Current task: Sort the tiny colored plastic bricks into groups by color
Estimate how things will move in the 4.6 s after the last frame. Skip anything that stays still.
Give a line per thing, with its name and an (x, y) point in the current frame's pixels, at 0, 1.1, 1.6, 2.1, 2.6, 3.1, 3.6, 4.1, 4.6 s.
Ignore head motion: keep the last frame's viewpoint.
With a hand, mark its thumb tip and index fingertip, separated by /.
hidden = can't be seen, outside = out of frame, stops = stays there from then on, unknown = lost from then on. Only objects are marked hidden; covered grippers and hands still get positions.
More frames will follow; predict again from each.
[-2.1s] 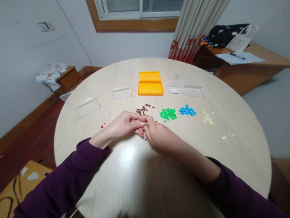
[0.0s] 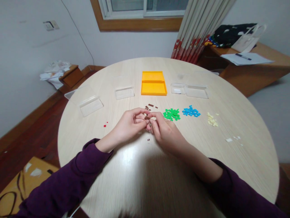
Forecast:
small stack of brown bricks: (148, 118) (152, 120) (153, 122) (153, 117) (153, 121) (153, 120) (144, 110) (146, 112) (150, 121)
left hand: (151, 123)/(152, 116) (157, 122)/(151, 120) (156, 121)/(151, 121) (154, 120)/(154, 114) (150, 123)/(159, 118) (152, 122)/(158, 119) (146, 111)/(143, 108) (149, 114)/(144, 111) (155, 121)/(151, 118)
right hand: (151, 120)/(145, 119) (154, 120)/(149, 120) (156, 120)/(150, 123) (154, 119)/(154, 124) (154, 122)/(154, 129) (154, 121)/(155, 129) (157, 129)/(162, 135) (156, 128)/(162, 135) (152, 122)/(148, 124)

